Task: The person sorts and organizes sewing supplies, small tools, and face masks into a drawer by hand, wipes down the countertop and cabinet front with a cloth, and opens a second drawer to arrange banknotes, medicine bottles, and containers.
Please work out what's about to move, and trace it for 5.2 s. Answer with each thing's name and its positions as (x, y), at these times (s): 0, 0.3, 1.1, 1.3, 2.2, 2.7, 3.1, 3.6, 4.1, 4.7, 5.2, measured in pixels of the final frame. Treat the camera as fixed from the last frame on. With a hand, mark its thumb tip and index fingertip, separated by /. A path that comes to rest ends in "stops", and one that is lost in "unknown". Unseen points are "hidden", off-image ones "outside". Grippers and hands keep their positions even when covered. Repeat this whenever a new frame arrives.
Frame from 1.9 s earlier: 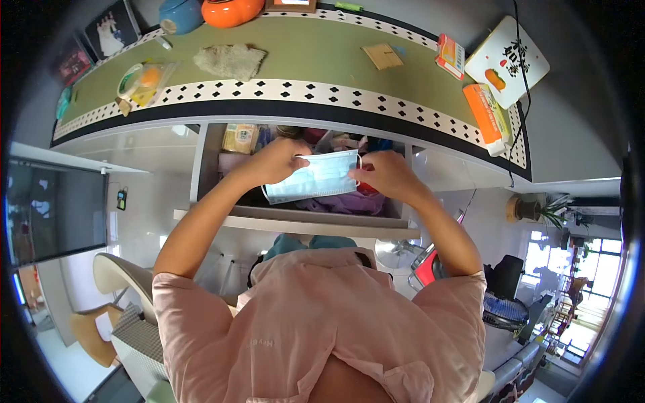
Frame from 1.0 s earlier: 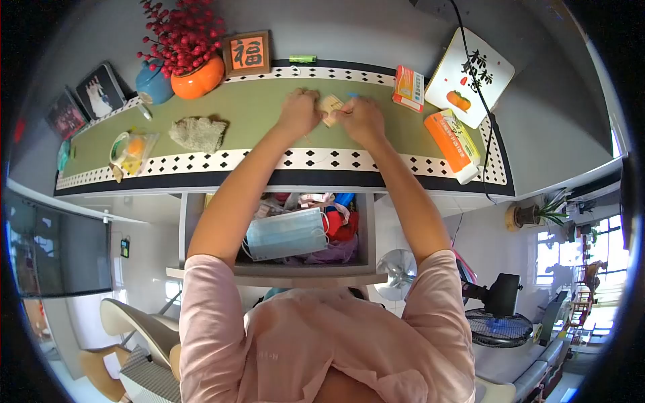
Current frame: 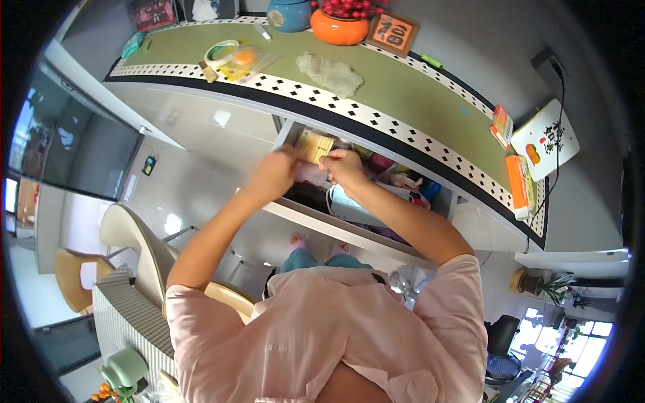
small blue sewing tool: (465, 111) (465, 111) (467, 112) (461, 115) (427, 136) (431, 140) (434, 143) (430, 141) hidden hidden hidden
left hand: (297, 164)/(300, 152) (301, 174)/(307, 164) (427, 133)/(430, 123) (427, 129)/(429, 124) (420, 135)/(427, 130) (414, 131)/(416, 128) (428, 142)/(430, 139) (418, 137)/(419, 134) (474, 177)/(476, 176) (476, 177)/(489, 168) (464, 151)/(479, 147)
right hand: (320, 159)/(320, 162) (320, 152)/(317, 153) (467, 116)/(470, 115) (465, 112)/(467, 114) (430, 139)/(433, 135) (439, 146)/(440, 144) (440, 150)/(442, 148) (433, 146)/(435, 144) (482, 184)/(483, 182) (492, 182)/(490, 180) (491, 169)/(489, 164)

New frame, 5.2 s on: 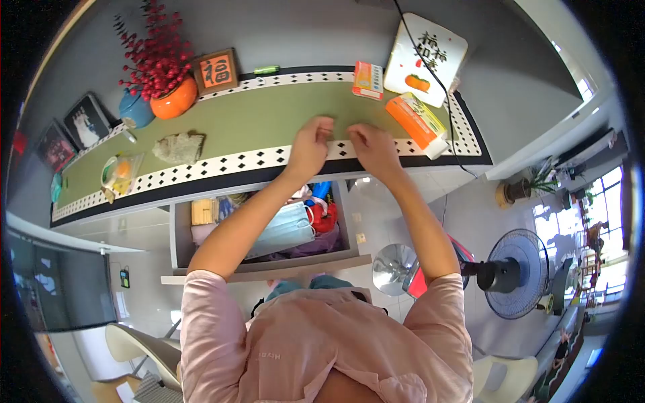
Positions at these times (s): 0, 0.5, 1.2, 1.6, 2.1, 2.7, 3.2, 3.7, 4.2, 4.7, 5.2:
gray-green cloth: (179, 148) (179, 148) (179, 148) (179, 148) (192, 126) (342, 113) (326, 128) (361, 148) (269, 151) (263, 152) (260, 159)
gray drawer with sewing supplies: (270, 273) (270, 273) (270, 273) (270, 273) (270, 273) (270, 273) (270, 273) (270, 273) (266, 266) (260, 252) (257, 215)
left hand: (319, 137)/(331, 122) (239, 130)/(238, 112) (366, 163)/(379, 144) (212, 163)/(209, 141) (179, 163)/(173, 145) (246, 131)/(250, 114) (302, 141)/(304, 132) (339, 155)/(343, 144) (238, 234)/(231, 213) (244, 228)/(239, 212) (244, 202)/(236, 185)
right hand: (355, 135)/(352, 130) (257, 101)/(256, 87) (379, 163)/(381, 162) (225, 160)/(216, 148) (196, 142)/(179, 135) (338, 134)/(329, 111) (329, 154)/(321, 132) (368, 176)/(359, 151) (278, 179)/(256, 163) (282, 173)/(260, 159) (280, 173)/(261, 156)

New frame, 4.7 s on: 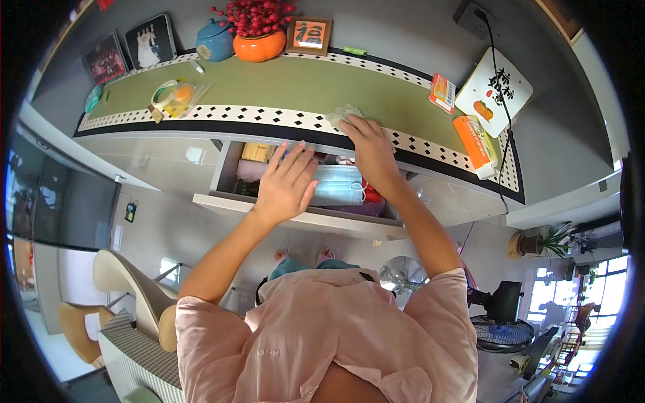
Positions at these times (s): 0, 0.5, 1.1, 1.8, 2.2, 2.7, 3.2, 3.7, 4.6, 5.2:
gray-green cloth: (348, 119) (345, 124) (356, 127) (225, 146) (287, 151) (383, 169) (267, 166) (308, 176) (435, 142) (405, 118)
gray drawer with sewing supplies: (300, 218) (306, 181) (313, 167) (301, 169) stops
left hand: (313, 182)/(314, 164) (317, 157)/(314, 139) (327, 142)/(318, 126) (204, 169)/(194, 151) (262, 168)/(257, 150) (349, 192)/(356, 176) (247, 212)/(240, 199) (272, 202)/(269, 189) (395, 187)/(406, 171) (390, 151)/(401, 130)
right hand: (359, 145)/(344, 124) (359, 143)/(350, 121) (372, 147)/(368, 123) (226, 167)/(210, 154) (289, 173)/(272, 158) (390, 192)/(379, 178) (274, 185)/(258, 173) (315, 194)/(298, 182) (442, 163)/(446, 143) (414, 139)/(411, 118)

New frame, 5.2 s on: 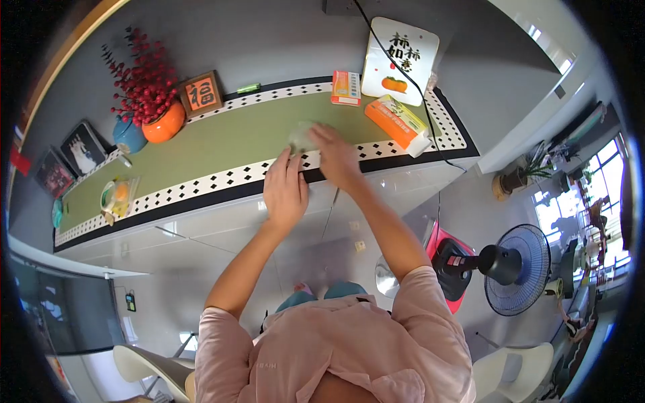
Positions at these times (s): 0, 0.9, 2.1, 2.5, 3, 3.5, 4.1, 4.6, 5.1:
gray-green cloth: (307, 136) (352, 138) stops
gray drawer with banknotes and medicine: (393, 186) (393, 186) (389, 184) (410, 197) (412, 204) (424, 232) (428, 244) stops
black power cord: (446, 161) (463, 160) (449, 162) (449, 162) (464, 163) stops
clear plastic bag: hidden hidden hidden hidden (503, 200) (503, 200) (490, 198) (496, 202) (467, 194)
left hand: (299, 178)/(298, 154) (440, 186)/(449, 170) (395, 211)/(410, 186) (430, 209)/(436, 193) (436, 211)/(435, 205) (449, 236)/(445, 233) (455, 243)/(445, 245) (419, 199)/(415, 181) (410, 213)/(408, 191)
right hand: (323, 152)/(312, 133) (461, 176)/(470, 162) (409, 189)/(406, 187) (446, 202)/(446, 197) (483, 175)/(485, 172) (459, 191)/(455, 190) (439, 214)/(437, 209) (441, 232)/(431, 224) (424, 206)/(425, 201)

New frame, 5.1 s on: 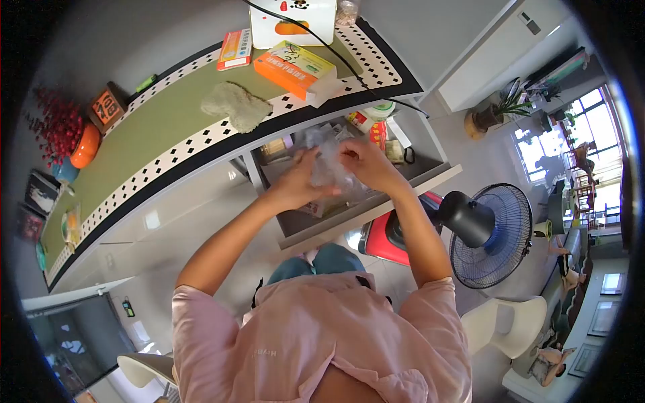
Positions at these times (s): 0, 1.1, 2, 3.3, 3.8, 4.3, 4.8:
clear plastic bag: (329, 164) (304, 160) (260, 229) hidden (163, 296) hidden hidden
tan banknote: hidden (354, 183) (338, 181) stops
white folded paper: (331, 192) (331, 192) hidden hidden hidden hidden (293, 189)
left hand: (323, 177)/(317, 150) (268, 145)/(269, 139) (267, 162)/(281, 159) (242, 169)/(273, 168) (157, 279)/(158, 268) (233, 177)/(235, 163) (296, 191)/(293, 192)
right hand: (338, 166)/(341, 159) (336, 164)/(331, 140) (272, 194)/(259, 166) (245, 172)/(254, 173) (175, 269)/(155, 256) (247, 183)/(240, 175) (318, 209)/(320, 206)

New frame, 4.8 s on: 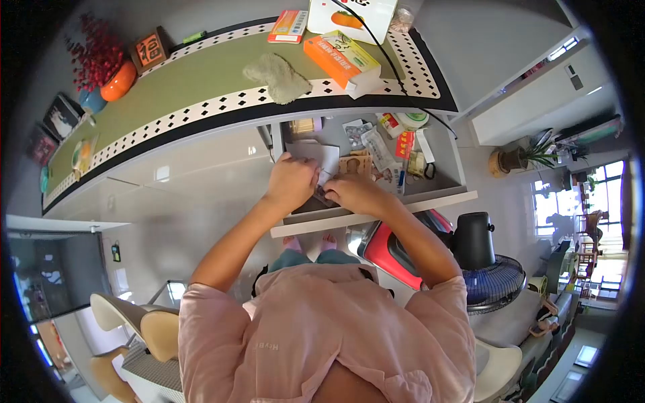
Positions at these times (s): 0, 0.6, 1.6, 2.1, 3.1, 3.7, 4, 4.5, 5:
toothpick container with purple lid: (306, 125) (305, 124) (325, 156) (318, 139) (292, 127) stops
white medicine bottle with red label: (389, 124) (389, 124) (389, 124) (389, 124) (389, 124) (372, 129) (330, 145) (311, 150) (317, 145)
white folded paper: (317, 158) (332, 186) (332, 186) (332, 186) (332, 186) hidden hidden hidden hidden
silver pill blister pack: (356, 133) (356, 133) (356, 133) (356, 133) (356, 133) (356, 133) (355, 138) (354, 146) hidden
left hand: (314, 174)/(311, 173) (315, 151)/(316, 132) (316, 166)/(321, 144) (317, 150)/(311, 130) (302, 166)/(303, 147) (334, 167)/(327, 144) (340, 164)/(337, 135) (311, 166)/(311, 137) (320, 158)/(321, 129)
right hand: (330, 197)/(333, 195) (343, 139)/(333, 125) (337, 143)/(332, 132) (347, 156)/(353, 147) (323, 145)/(316, 130) (380, 147)/(385, 133) (333, 163)/(328, 137) (366, 147)/(363, 145) (377, 161)/(383, 154)

